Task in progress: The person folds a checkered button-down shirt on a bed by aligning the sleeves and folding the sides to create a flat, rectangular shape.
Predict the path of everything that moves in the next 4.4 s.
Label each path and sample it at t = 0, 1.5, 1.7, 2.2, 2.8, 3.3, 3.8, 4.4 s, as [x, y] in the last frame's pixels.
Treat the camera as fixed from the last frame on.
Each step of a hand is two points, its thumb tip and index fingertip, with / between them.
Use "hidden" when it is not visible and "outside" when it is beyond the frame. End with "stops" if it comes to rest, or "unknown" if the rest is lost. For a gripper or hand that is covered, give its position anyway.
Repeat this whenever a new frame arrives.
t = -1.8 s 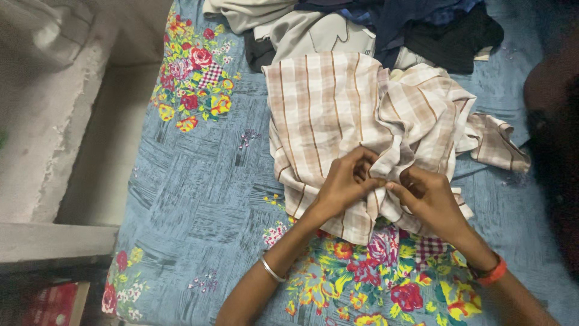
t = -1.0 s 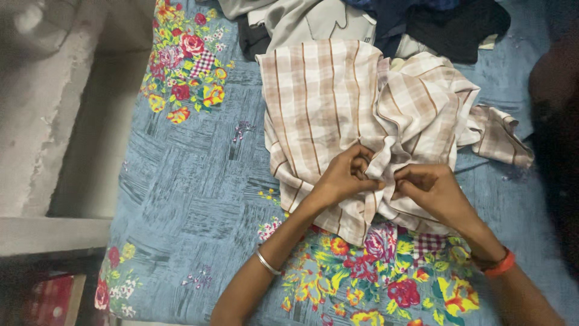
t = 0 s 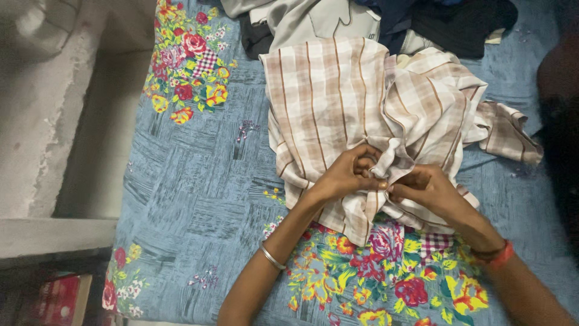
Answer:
left hand: [386, 188]/[383, 160] [384, 178]/[386, 159] [385, 176]/[384, 155] [381, 174]/[378, 147] [384, 177]/[381, 146] [371, 147]/[371, 135] [372, 160]/[339, 104] [366, 176]/[384, 161]
right hand: [393, 189]/[390, 188] [393, 187]/[400, 176] [395, 185]/[402, 177] [392, 188]/[400, 172] [401, 176]/[398, 175] [407, 181]/[408, 169] [388, 194]/[395, 171] [467, 153]/[462, 140]

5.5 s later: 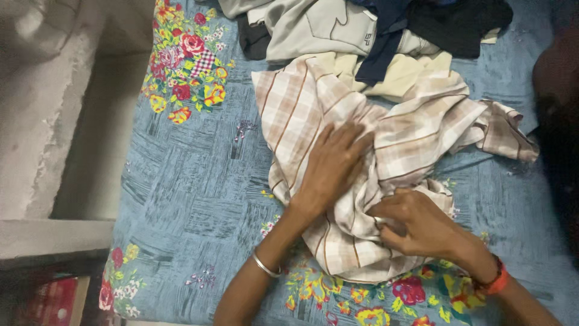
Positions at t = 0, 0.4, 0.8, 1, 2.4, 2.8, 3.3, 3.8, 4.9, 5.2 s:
beige and white checkered shirt: [373, 168] [373, 185] [374, 185] [373, 184] [353, 155] [346, 160] [344, 161] [324, 156] [330, 162] [335, 161]
left hand: [367, 154]/[371, 135] [372, 209]/[360, 206] [361, 167]/[363, 125] [343, 167]/[340, 137] [339, 136]/[325, 96] [304, 135]/[316, 99] [323, 149]/[296, 87] [212, 109]/[219, 96] [311, 166]/[312, 145] [302, 168]/[302, 155]
right hand: [382, 225]/[374, 212] [404, 176]/[391, 145] [409, 210]/[415, 189] [417, 202]/[424, 166] [394, 92]/[396, 90] [373, 157]/[372, 115] [395, 67]/[381, 56] [381, 123]/[385, 92] [433, 130]/[433, 112] [487, 132]/[485, 137]

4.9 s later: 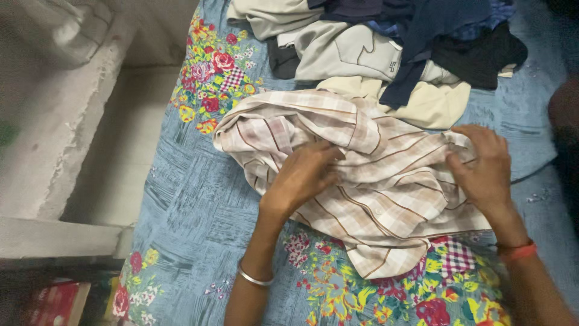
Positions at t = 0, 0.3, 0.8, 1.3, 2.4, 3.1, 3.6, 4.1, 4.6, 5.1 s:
beige and white checkered shirt: [355, 177] [357, 177] [354, 177] [359, 176] [348, 180] [354, 179] [352, 184] [350, 169] [337, 58] [356, 138]
left hand: [337, 178]/[339, 158] [328, 180]/[328, 167] [310, 165]/[312, 155] [299, 164]/[303, 159] [293, 193]/[298, 186] [324, 153]/[338, 133] [329, 188]/[313, 170] [288, 135]/[278, 131] [176, 8]/outside [264, 181]/[262, 167]
right hand: [456, 154]/[457, 136] [506, 160]/[504, 164] [477, 152]/[489, 150] [516, 135]/[511, 133] [465, 185]/[460, 165] [483, 169]/[496, 147] [453, 157]/[455, 151] [469, 127]/[452, 124] outside [504, 179]/[512, 173]

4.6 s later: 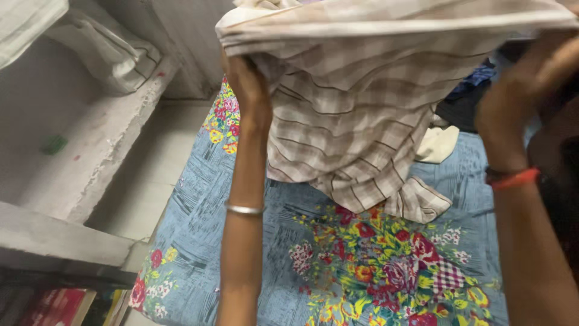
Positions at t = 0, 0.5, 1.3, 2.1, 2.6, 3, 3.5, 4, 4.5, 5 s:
beige and white checkered shirt: [357, 95] [369, 164] [359, 212] [352, 215] [361, 215] [362, 228] [359, 225] [357, 214] [356, 216] [358, 221]
left hand: [233, 47]/[240, 30] [282, 196]/[281, 183] [290, 165]/[294, 157] [194, 213]/[179, 207] [331, 179]/[330, 157] [348, 255]/[349, 238] [261, 150]/[255, 141] [204, 164]/[221, 152] [298, 171]/[304, 162] [344, 196]/[354, 178]
right hand: [526, 61]/[551, 36] [502, 211]/[509, 206] [426, 174]/[426, 171] [486, 194]/[480, 196] [393, 180]/[396, 162] [436, 284]/[442, 281] [450, 193]/[458, 190] [472, 169]/[475, 173] [448, 176]/[457, 167] [442, 243]/[446, 241]

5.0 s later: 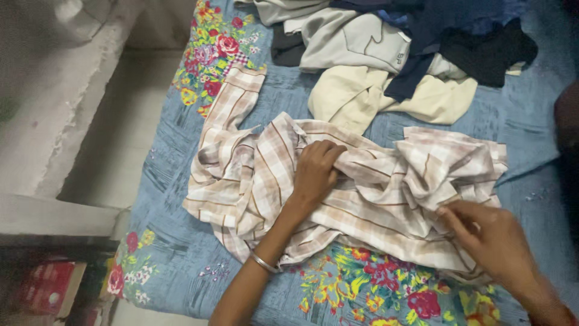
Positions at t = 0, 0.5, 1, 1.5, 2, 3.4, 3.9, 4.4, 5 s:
beige and white checkered shirt: [348, 195] [350, 197] [350, 198] [349, 197] [355, 193] [366, 144] [355, 156] [374, 162] [382, 189]
left hand: [332, 168]/[343, 148] [337, 172]/[347, 155] [338, 174]/[347, 161] [311, 155]/[318, 141] [303, 133]/[302, 126] [388, 226]/[381, 213] [371, 253]/[374, 240] [365, 285]/[378, 271] [318, 211]/[319, 192]
right hand: [438, 215]/[442, 212] [446, 168]/[449, 167] [438, 172]/[438, 159] [550, 167]/[535, 161] [552, 148]/[553, 146] [505, 179]/[518, 168] [510, 245]/[512, 244] outside [464, 265]/[466, 249]

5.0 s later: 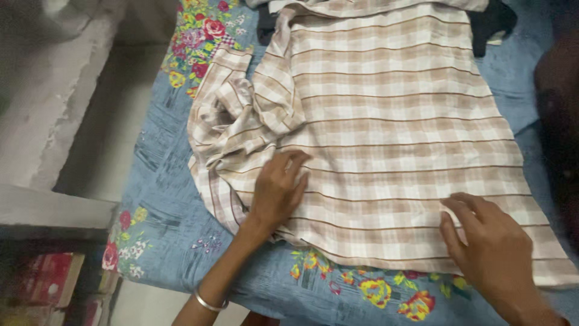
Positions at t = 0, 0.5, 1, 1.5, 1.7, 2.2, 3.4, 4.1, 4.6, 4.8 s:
beige and white checkered shirt: [366, 149] [358, 142] [326, 137] [322, 135] [317, 130] [312, 138] [314, 138] [316, 127] [323, 133] [321, 131]
left hand: [307, 175]/[307, 156] [237, 132]/[238, 127] [229, 146]/[229, 135] [258, 144]/[230, 123] [228, 151]/[220, 140] [228, 168]/[224, 157] [235, 171]/[229, 160] stops
right hand: [445, 217]/[446, 201] [270, 106]/[276, 83] [262, 43]/[270, 42] [291, 86]/[290, 74] [305, 6]/[313, 6] [290, 72]/[303, 64] [311, 68]/[326, 50] [345, 32]/[351, 34] [336, 83]/[357, 60] [349, 56]/[364, 42]

